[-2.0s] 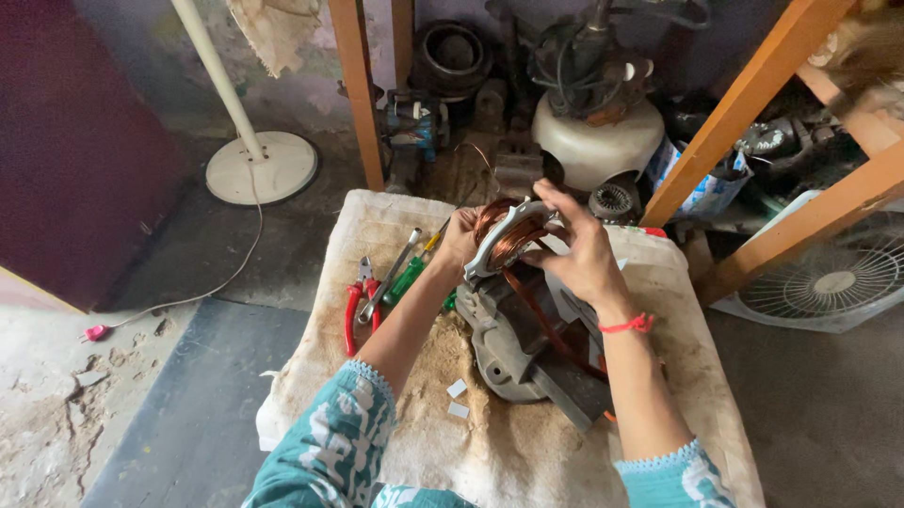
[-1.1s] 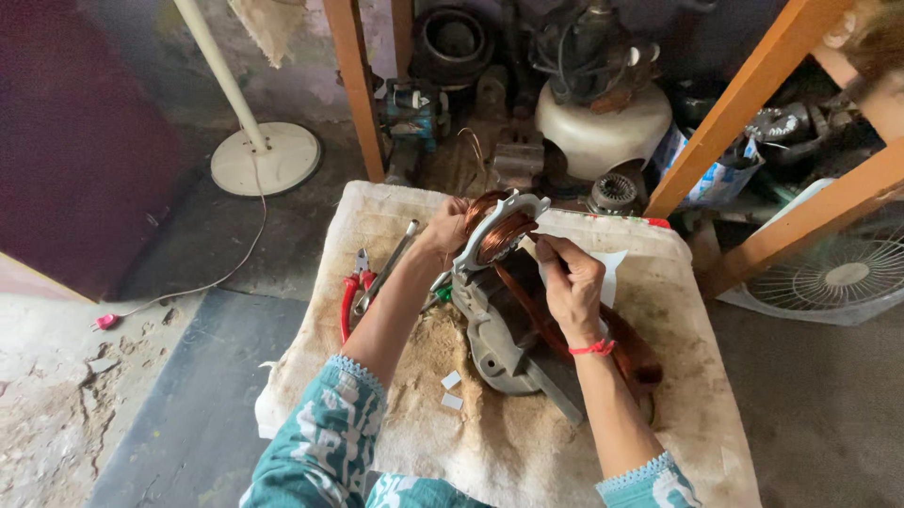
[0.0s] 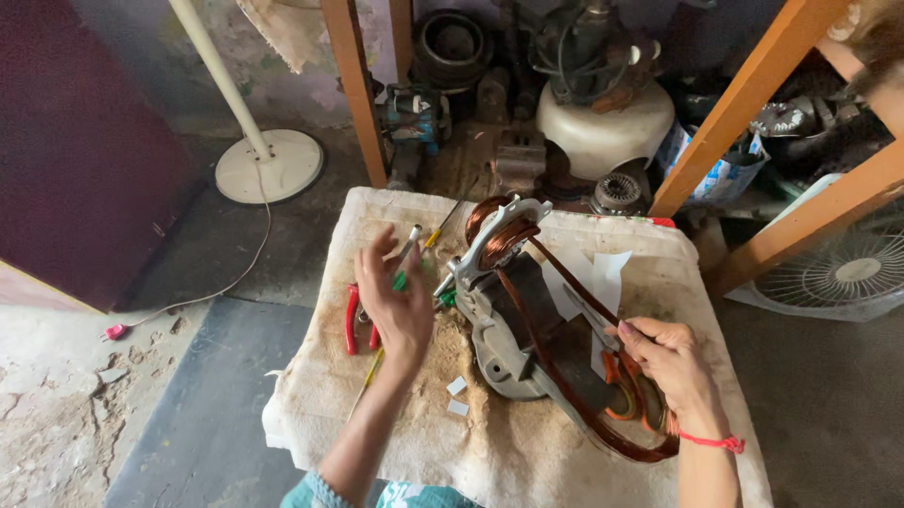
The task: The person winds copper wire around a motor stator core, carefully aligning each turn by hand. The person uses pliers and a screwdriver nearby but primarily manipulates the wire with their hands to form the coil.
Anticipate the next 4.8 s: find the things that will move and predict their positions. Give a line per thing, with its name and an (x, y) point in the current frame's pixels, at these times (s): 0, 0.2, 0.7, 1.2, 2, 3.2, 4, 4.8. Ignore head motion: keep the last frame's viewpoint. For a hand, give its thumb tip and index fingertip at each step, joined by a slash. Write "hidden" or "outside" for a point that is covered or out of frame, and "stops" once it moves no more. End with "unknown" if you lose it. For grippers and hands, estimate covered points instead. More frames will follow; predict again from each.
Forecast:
loose copper wire coil: (600, 339) (601, 340) (620, 351) (629, 311) (584, 215) (626, 282) (617, 273) (592, 259)
left hand: (410, 247)/(390, 225) (539, 318)/(544, 286) (596, 339)/(594, 325) (563, 314)/(551, 327) (508, 276)/(520, 291) (554, 269)/(569, 248) (535, 250)/(552, 230) (465, 240)/(473, 220)
right hand: (622, 328)/(609, 332) (625, 327)/(612, 330) (655, 352)/(649, 353) (663, 305)/(663, 266) (546, 269)/(547, 246) (523, 296)/(531, 297) (511, 285)/(507, 297) (492, 282)/(508, 304)

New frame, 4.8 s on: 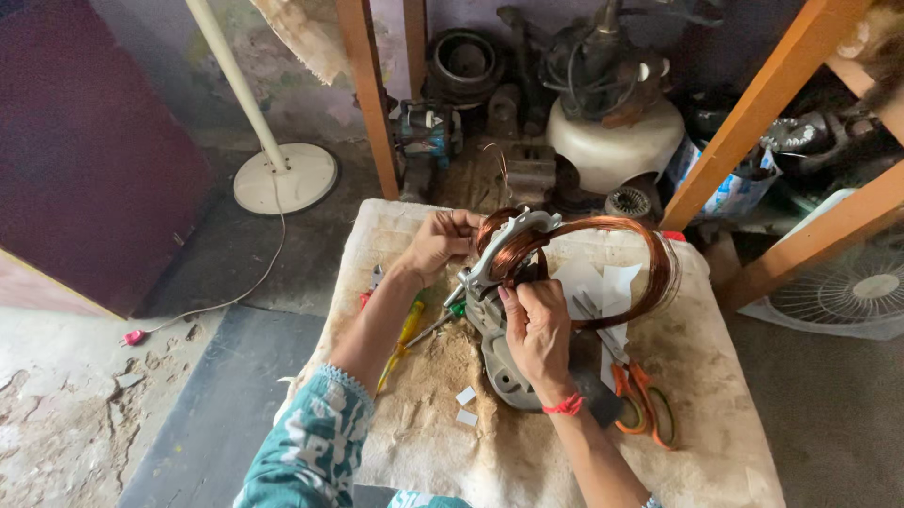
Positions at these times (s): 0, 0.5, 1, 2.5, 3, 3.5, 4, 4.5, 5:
loose copper wire coil: (605, 265) (601, 263) (602, 267) (542, 303) (543, 304) (595, 287) (589, 297) (597, 290) (599, 289)
left hand: (477, 247)/(486, 227) (495, 238)/(512, 227) (493, 251)/(512, 233) (496, 248)/(520, 230) (488, 252)/(506, 236) (483, 256)/(513, 234) (477, 251)/(478, 230) (473, 265)/(500, 253) (479, 262)/(513, 244)
right hand: (503, 288)/(519, 309) (502, 285)/(519, 305) (497, 288)/(509, 297) (562, 281)/(562, 273) (561, 257)/(561, 237) (498, 294)/(519, 290) (516, 298)/(515, 298) (523, 293)/(518, 291) (511, 297)/(525, 290)

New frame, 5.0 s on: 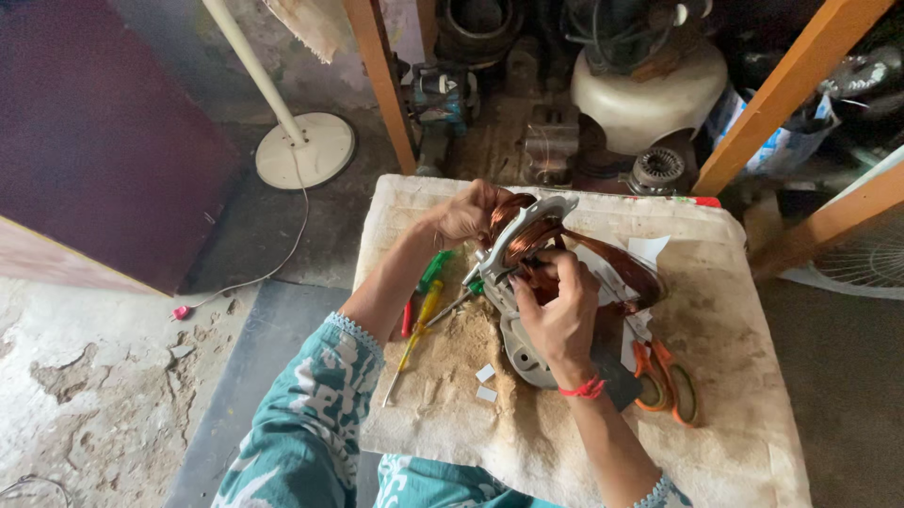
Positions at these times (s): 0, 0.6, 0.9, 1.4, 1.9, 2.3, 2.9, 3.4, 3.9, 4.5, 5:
left hand: (486, 238)/(522, 217) (488, 237)/(511, 229) (489, 233)/(520, 221) (487, 230)/(519, 210) (492, 238)/(502, 227) (495, 236)/(512, 227) (486, 234)/(518, 215) (498, 232)/(513, 217) (484, 228)/(521, 204) (491, 226)/(520, 205) (489, 228)/(499, 217)
right hand: (517, 277)/(533, 269) (526, 269)/(528, 266) (528, 267)/(529, 264) (525, 269)/(527, 272) (524, 276)/(521, 272) (526, 271)/(518, 268) (519, 264)/(523, 272) (519, 264)/(520, 269) (520, 263)/(525, 271) (518, 266)/(522, 268) (521, 258)/(526, 267)

